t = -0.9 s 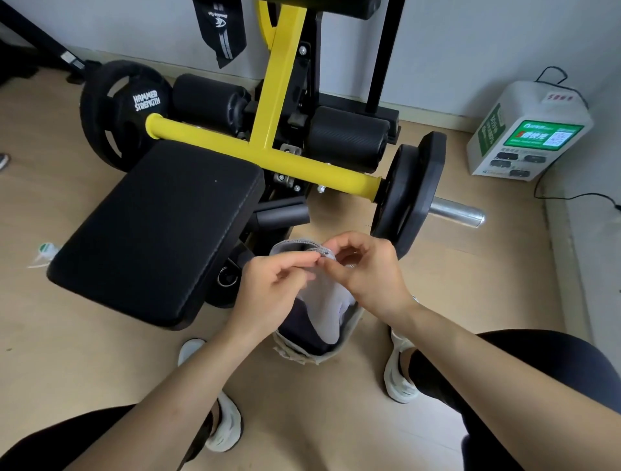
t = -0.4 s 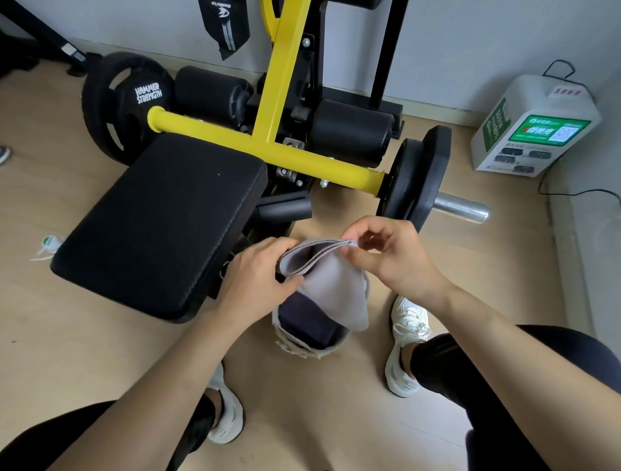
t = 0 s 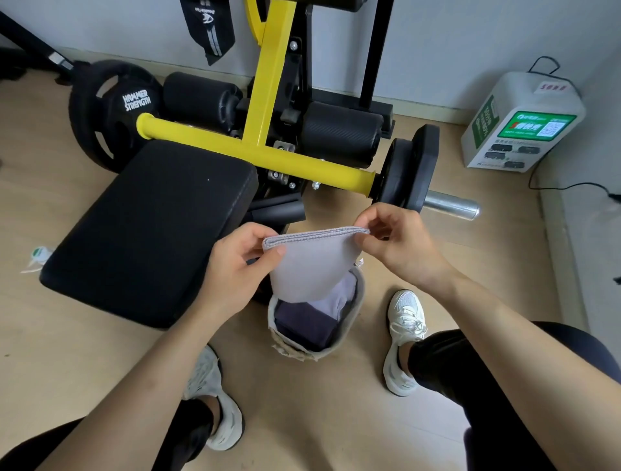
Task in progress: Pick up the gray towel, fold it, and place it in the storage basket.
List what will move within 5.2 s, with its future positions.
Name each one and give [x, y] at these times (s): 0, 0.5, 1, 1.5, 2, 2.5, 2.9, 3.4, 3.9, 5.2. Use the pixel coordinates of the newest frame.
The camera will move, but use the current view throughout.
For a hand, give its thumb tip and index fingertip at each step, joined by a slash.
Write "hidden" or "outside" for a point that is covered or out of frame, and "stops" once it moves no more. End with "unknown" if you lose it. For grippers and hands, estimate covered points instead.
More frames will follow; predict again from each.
gray towel: [312, 262] [298, 292] [342, 254] [362, 255] [335, 263] [317, 282] [324, 278] [328, 291] [335, 263] [322, 269]
left hand: [279, 250]/[282, 244] [292, 253]/[294, 245] [325, 294]/[321, 280] [298, 302]/[297, 310] [270, 263]/[277, 266] [298, 255]/[299, 261] [296, 253]/[307, 251] [311, 268]/[293, 276] [303, 277]/[299, 263] [300, 259]/[307, 238]
right hand: [357, 238]/[357, 235] [306, 261]/[308, 253] [350, 219]/[356, 209] [418, 192]/[405, 191] [392, 239]/[374, 214] [322, 281]/[308, 257] [325, 263]/[327, 249] [342, 264]/[310, 260] [361, 258]/[348, 217] [327, 249]/[338, 230]

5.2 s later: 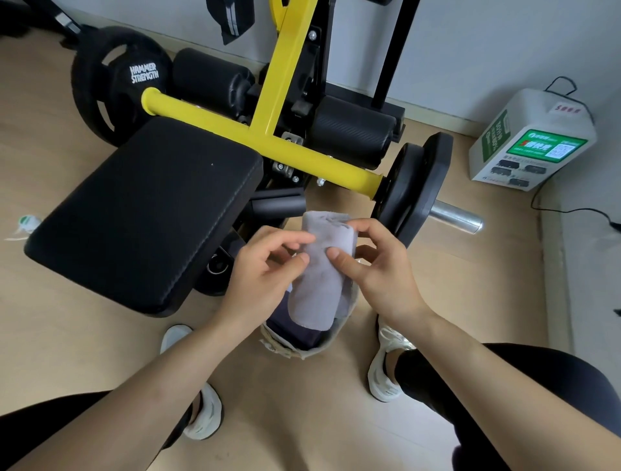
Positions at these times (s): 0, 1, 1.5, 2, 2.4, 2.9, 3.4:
left hand: [300, 257]/[310, 237] [294, 264]/[291, 253] [301, 271]/[291, 265] [310, 267]/[307, 250] [284, 294]/[280, 269] [281, 303]/[276, 274] [280, 302]/[275, 275]
right hand: [330, 250]/[342, 231] [352, 263]/[349, 255] [345, 286]/[359, 256] [336, 295]/[340, 270] [315, 301]/[327, 259] [295, 319]/[308, 268] [318, 305]/[318, 277]

